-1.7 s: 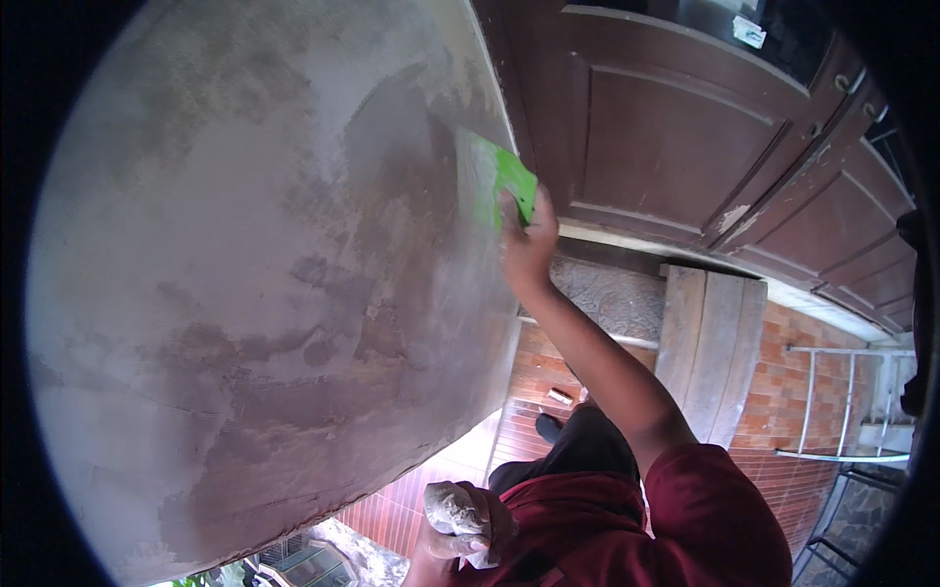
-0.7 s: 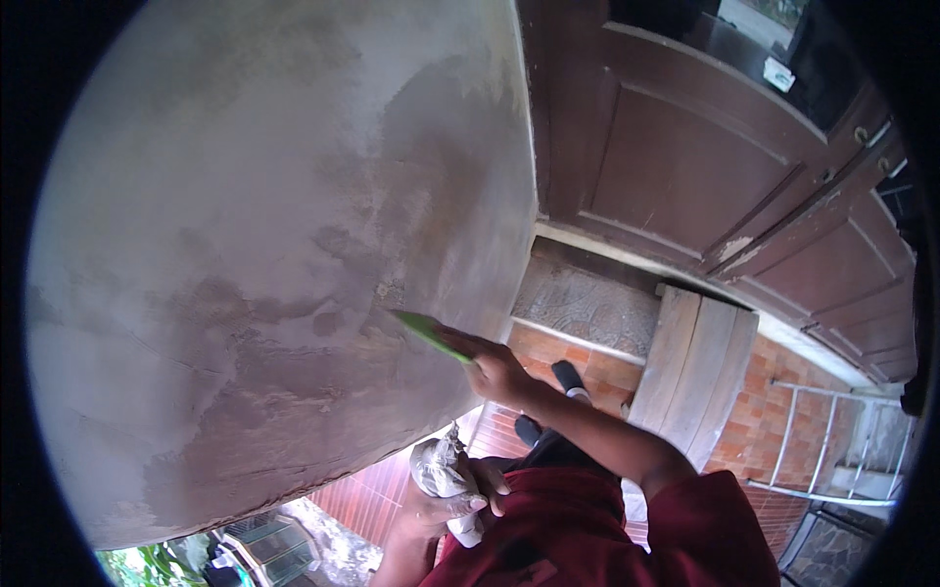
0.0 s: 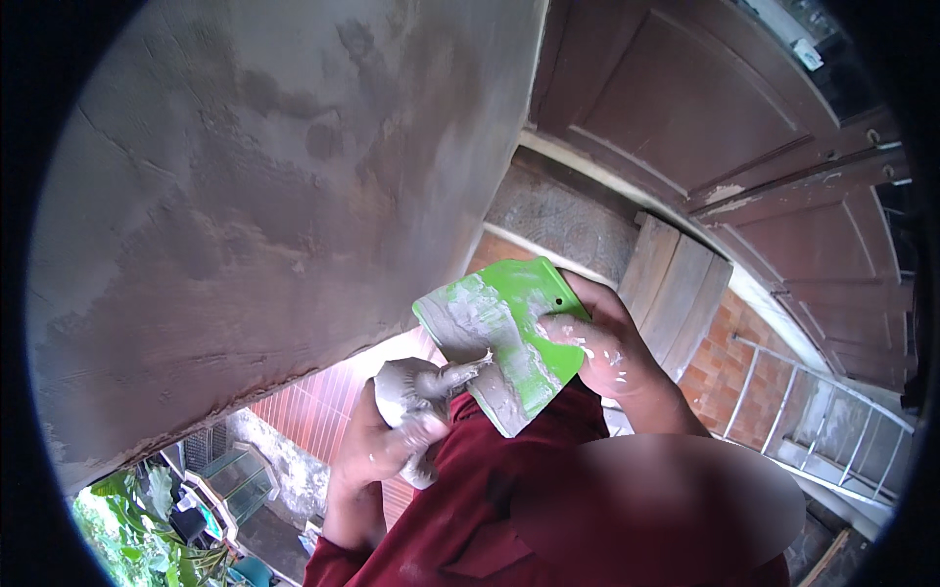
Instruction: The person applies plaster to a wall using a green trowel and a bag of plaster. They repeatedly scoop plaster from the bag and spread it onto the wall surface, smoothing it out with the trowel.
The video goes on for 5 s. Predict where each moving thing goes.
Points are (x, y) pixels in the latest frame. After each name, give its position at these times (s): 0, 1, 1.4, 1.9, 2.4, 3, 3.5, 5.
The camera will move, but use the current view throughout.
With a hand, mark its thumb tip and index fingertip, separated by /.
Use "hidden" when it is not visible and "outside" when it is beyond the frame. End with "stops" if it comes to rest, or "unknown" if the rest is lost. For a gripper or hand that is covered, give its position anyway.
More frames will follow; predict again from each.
green plastic trowel: (499, 338) (501, 360) (517, 370) (539, 145) outside (507, 80) (310, 89) (342, 70)
plastic bag of plaster: (414, 399) (406, 413) (400, 398) (417, 420) (423, 457) (430, 448) (420, 492) (383, 438)
left hand: (443, 421)/(436, 386) (432, 411)/(428, 393) (429, 393)/(403, 365) (402, 418)/(435, 390) (410, 456)/(437, 441) (420, 444)/(435, 429) (408, 488)/(437, 495) (373, 430)/(396, 423)
right hand: (548, 322)/(522, 291) (550, 349)/(524, 318) (570, 353)/(540, 327) (578, 168)/(571, 133) (306, 82)/outside (530, 120)/(540, 59) (358, 161)/(289, 97) (377, 136)/(336, 80)

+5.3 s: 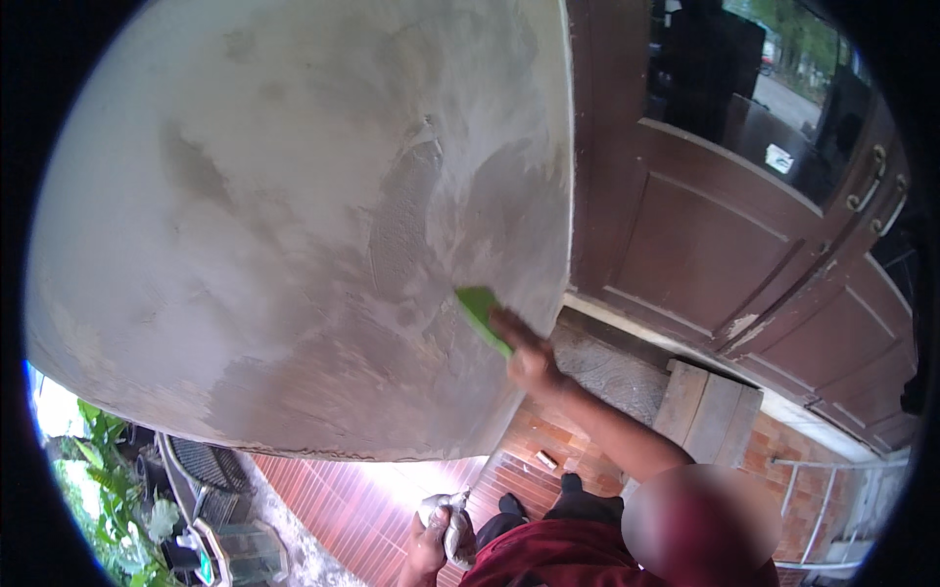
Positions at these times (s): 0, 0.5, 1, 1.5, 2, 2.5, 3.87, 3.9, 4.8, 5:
green plastic trowel: (483, 317) (441, 343) (392, 219) (458, 276) (438, 400) (366, 337) (442, 381) (448, 367) (399, 369) (422, 399)
plastic bag of plaster: (446, 519) (510, 533) (509, 528) (511, 536) (521, 533) (497, 565) (421, 569) (424, 569) (471, 575) (481, 570)
left hand: (437, 507)/(457, 522) (500, 523)/(519, 528) (499, 522)/(519, 527) (497, 525)/(518, 533) (508, 521)/(531, 532) (474, 561)/(503, 567) (392, 558)/(424, 573) (393, 559)/(426, 574) (443, 566)/(472, 578) (454, 568)/(484, 574)
right hand: (511, 347)/(492, 314) (474, 365)/(447, 355) (423, 264)/(385, 236) (501, 296)/(471, 286) (475, 417)/(450, 399) (383, 386)/(357, 354) (436, 424)/(433, 391) (446, 408)/(447, 370) (415, 405)/(392, 384) (447, 430)/(435, 410)

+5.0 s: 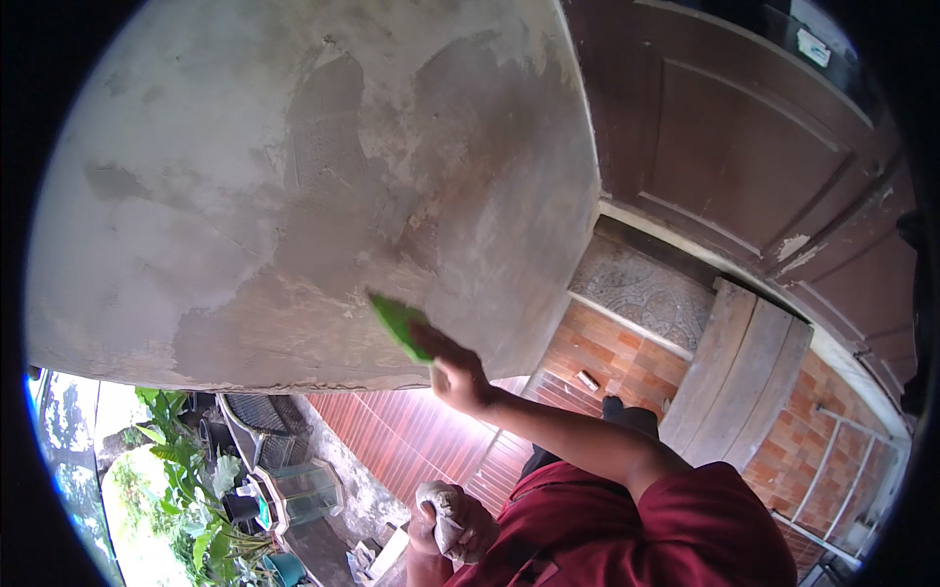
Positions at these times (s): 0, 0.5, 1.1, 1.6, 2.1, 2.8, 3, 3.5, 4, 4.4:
green plastic trowel: (399, 324) (380, 372) (381, 70) (389, 232) (357, 340) (435, 268) (443, 181) (474, 200) (451, 230) (380, 338)
plastic bag of plaster: (444, 515) (457, 516) (444, 519) (440, 512) (452, 510) (470, 510) (472, 511) (470, 500) (483, 498) (483, 508)
left hand: (411, 510)/(451, 519) (423, 510)/(463, 519) (411, 510)/(451, 523) (407, 498)/(445, 512) (419, 499)/(457, 516) (437, 497)/(474, 514) (434, 501)/(472, 515) (428, 492)/(472, 504) (448, 488)/(482, 502) (449, 494)/(487, 511)
right hand: (433, 356)/(409, 335) (395, 394)/(383, 369) (398, 122)/(393, 77) (445, 262)/(398, 237) (404, 366)/(368, 348) (464, 313)/(450, 280) (453, 235)/(448, 188) (474, 233)/(478, 197) (463, 274)/(458, 234) (419, 368)/(385, 350)

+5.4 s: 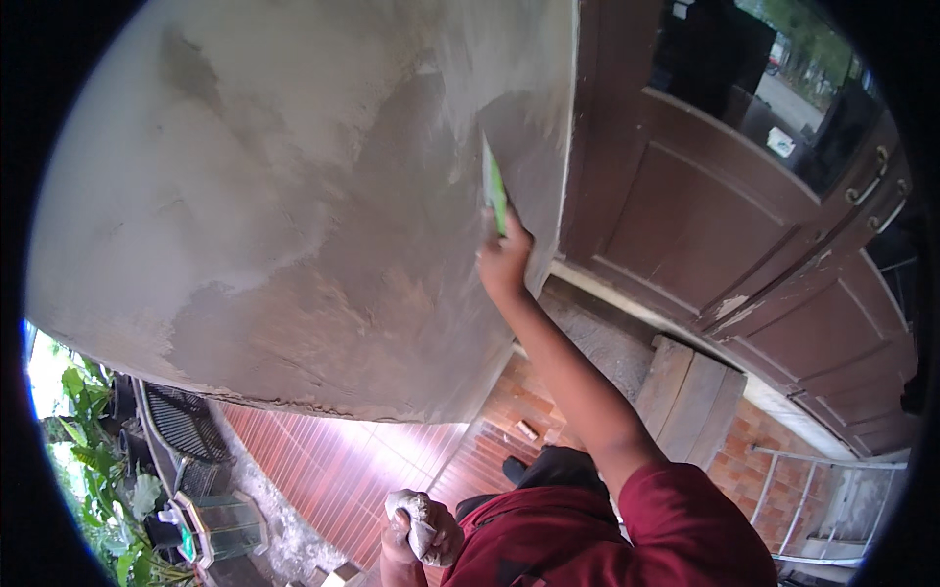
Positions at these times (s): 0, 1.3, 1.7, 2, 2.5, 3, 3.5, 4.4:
green plastic trowel: (493, 186) (536, 204) (392, 189) (454, 242) (392, 292) (376, 291) (423, 268) (496, 177)
plastic bag of plaster: (417, 522) (439, 479) (473, 489) (470, 506) (486, 484) (520, 466) (562, 452) (564, 450)
left hand: (391, 514)/(421, 531) (402, 461)/(443, 480) (435, 477)/(475, 490) (437, 492)/(475, 510) (452, 476)/(491, 496) (484, 463)/(524, 478) (526, 454)/(560, 465) (539, 448)/(567, 463)
right hand: (486, 226)/(488, 201) (552, 220)/(554, 206) (402, 253)/(384, 189) (468, 282)/(464, 279) (438, 333)/(411, 300) (414, 329)/(381, 298) (445, 304)/(423, 274) (513, 226)/(512, 175)

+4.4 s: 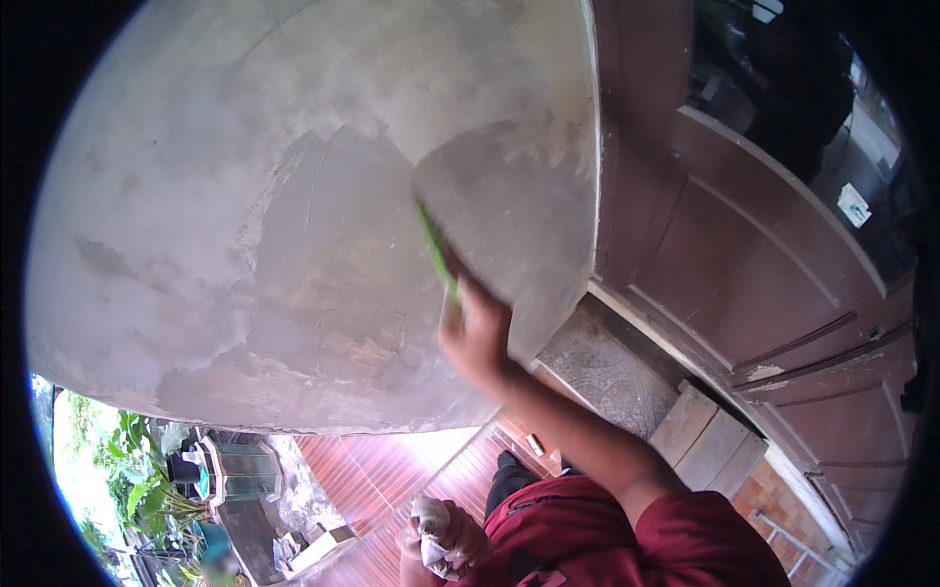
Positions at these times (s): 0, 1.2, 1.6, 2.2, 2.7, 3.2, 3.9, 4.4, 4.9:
green plastic trowel: (436, 247) (383, 259) (334, 357) (328, 395) (334, 361) (347, 353) (334, 341) (463, 262) (441, 362)
plastic bag of plaster: (436, 534) (435, 539) (409, 548) (368, 568) (348, 560) (342, 558) (348, 546) (380, 536) (429, 534)
left hand: (406, 527)/(440, 544) (405, 542)/(441, 550) (383, 546)/(416, 559) (334, 564)/(372, 579) (325, 554)/(353, 570) (320, 552)/(345, 566) (331, 530)/(347, 555) (365, 525)/(389, 548) (402, 528)/(434, 544)
right hand: (459, 298)/(447, 250) (430, 312)/(394, 263) (367, 388)/(328, 378) (365, 422)/(332, 413) (350, 399)/(328, 375) (341, 384)/(344, 356) (349, 380)/(322, 358) (457, 303)/(468, 266) (454, 377)/(452, 359)

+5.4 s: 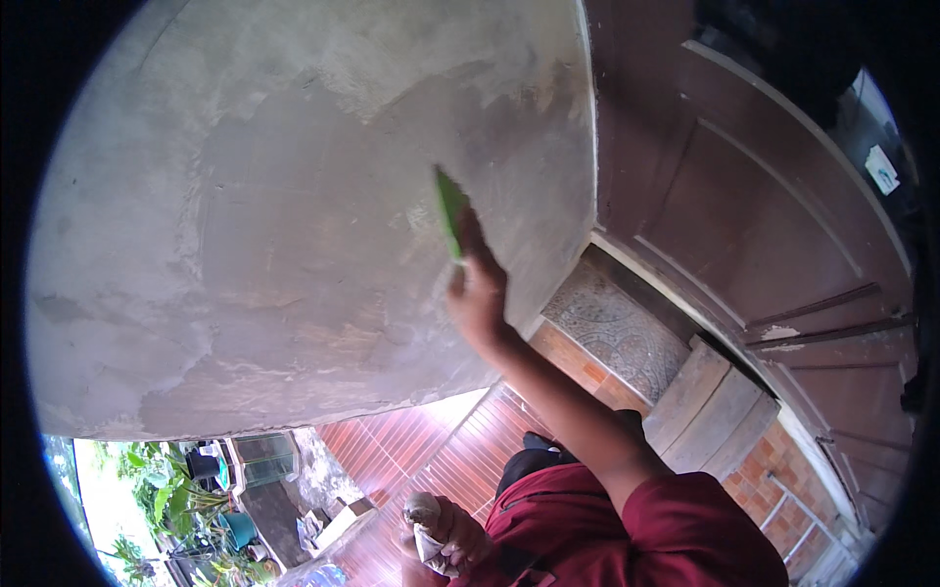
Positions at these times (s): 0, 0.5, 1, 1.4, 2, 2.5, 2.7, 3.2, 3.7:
green plastic trowel: (452, 213) (434, 304) (404, 328) (526, 292) (368, 165) (532, 168) (427, 203) (450, 204) (446, 220)
plastic bag of plaster: (426, 530) (429, 523) (438, 523) (430, 504) (441, 506) (443, 503) (453, 504) stops
left hand: (391, 522)/(430, 536) (404, 522)/(435, 529) (416, 524)/(440, 528) (414, 519)/(435, 523) (427, 512)/(443, 514) (440, 510)/(451, 513) (453, 503)/(460, 506) stops
right hand: (458, 265)/(465, 214) (450, 349)/(440, 301) (428, 356)/(415, 329) (541, 302)/(540, 285) (369, 243)/(359, 173) (518, 191)/(528, 162) (419, 257)/(428, 206) (452, 271)/(447, 229) (455, 289)/(448, 247)

